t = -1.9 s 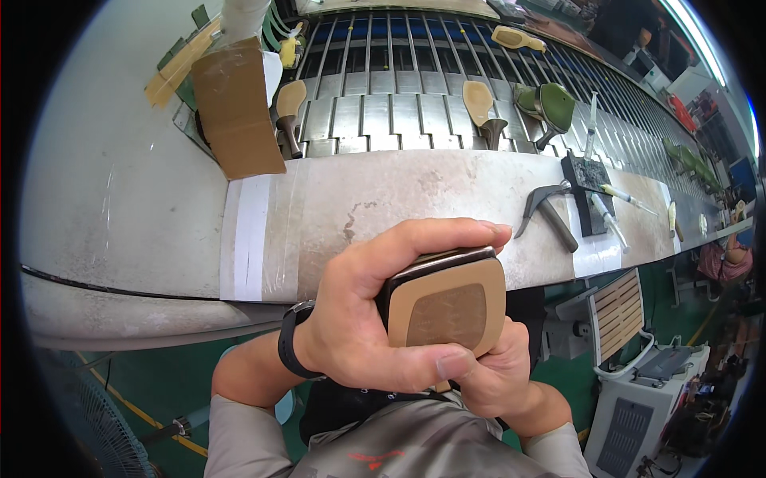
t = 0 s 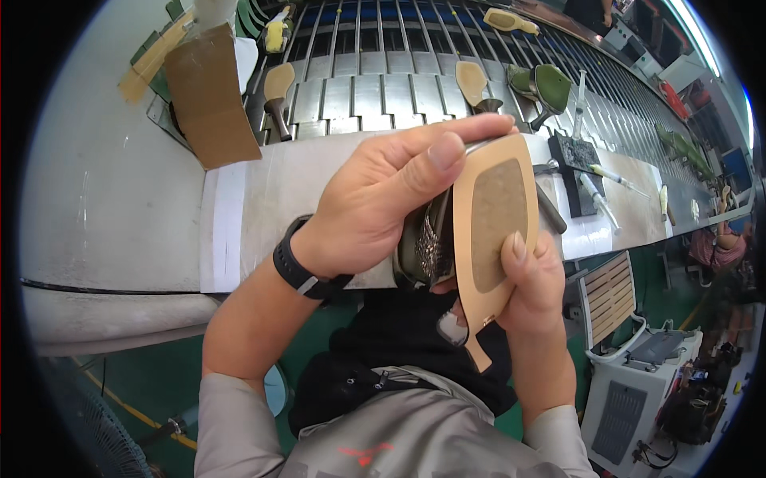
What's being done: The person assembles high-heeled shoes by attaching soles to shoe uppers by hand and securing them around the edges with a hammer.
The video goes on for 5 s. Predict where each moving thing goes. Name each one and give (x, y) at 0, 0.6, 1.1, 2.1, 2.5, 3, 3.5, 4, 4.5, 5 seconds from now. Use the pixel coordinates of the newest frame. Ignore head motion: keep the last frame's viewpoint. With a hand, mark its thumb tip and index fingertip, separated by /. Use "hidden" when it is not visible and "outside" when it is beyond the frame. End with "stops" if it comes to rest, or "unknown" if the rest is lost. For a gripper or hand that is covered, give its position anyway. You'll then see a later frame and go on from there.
high-heeled shoe with tan sole on green last: (473, 233) (473, 233) (388, 303) (370, 214) (428, 205) (416, 200) (450, 232) (441, 243) (436, 226) (437, 228)
left hand: (439, 113)/(498, 124) (465, 212)/(483, 121) (360, 284)/(393, 229) (363, 85)/(370, 87) (425, 70)/(442, 65) (429, 70)/(445, 65) (346, 145)/(398, 169) (429, 139)/(454, 177) (402, 150)/(452, 180) (423, 134)/(453, 175)
right hand: (510, 234)/(460, 215) (498, 231)/(459, 241) (413, 340)/(427, 347) (398, 230)/(411, 240) (470, 205)/(459, 227) (436, 213)/(462, 192) (546, 210)/(535, 184) (462, 253)/(484, 191) (447, 241)/(467, 211) (446, 220)/(466, 194)

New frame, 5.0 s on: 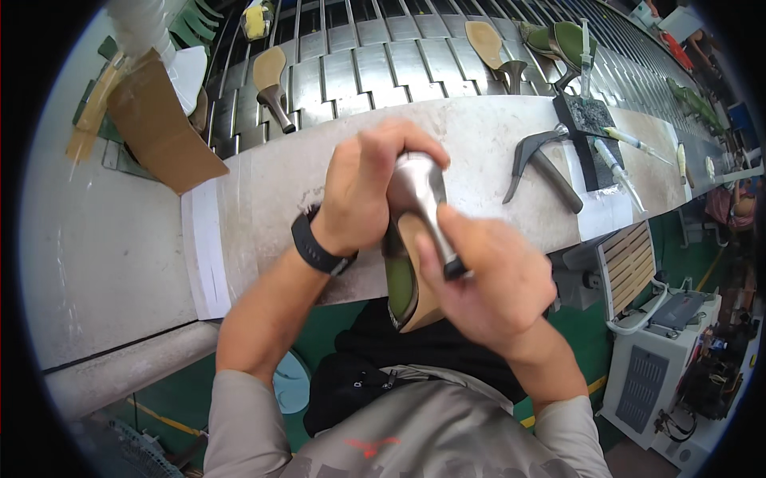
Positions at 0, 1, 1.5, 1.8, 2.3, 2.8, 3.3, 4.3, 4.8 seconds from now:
high-heeled shoe with tan sole on green last: (415, 239) (432, 221) (431, 226) (435, 226) (429, 214) (402, 238) (396, 232) (415, 231) (416, 228)
left hand: (374, 123)/(435, 159) (445, 108)/(453, 124) (450, 106)/(459, 128) (451, 107)/(459, 127) (410, 111)/(411, 117) (395, 269)/(374, 205) (399, 268)/(376, 212) (401, 274)/(410, 205) (399, 277)/(414, 210)
right hand: (427, 225)/(446, 195) (450, 193)/(471, 165) (428, 187)/(436, 179) (441, 207)/(437, 169) (422, 173)/(431, 152) (412, 251)/(409, 186) (402, 237)/(407, 189) (417, 243)/(429, 185) (415, 245)/(429, 192)

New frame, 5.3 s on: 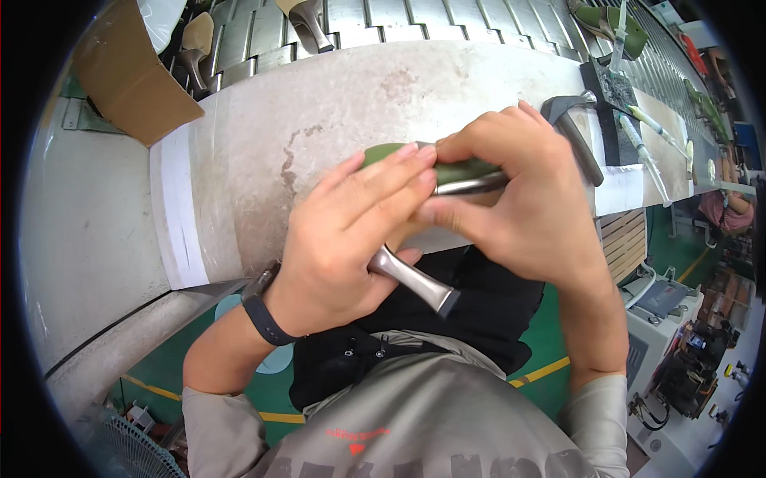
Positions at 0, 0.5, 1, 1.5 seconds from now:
high-heeled shoe with tan sole on green last: (433, 189) (438, 170) (439, 157) (458, 165)
left hand: (408, 246)/(432, 170) (431, 238)/(424, 154) (437, 184)/(417, 158) (458, 175)/(469, 75)
right hand: (442, 206)/(451, 152) (469, 187)/(486, 98) (470, 165)/(479, 86) (560, 132)/(567, 95)

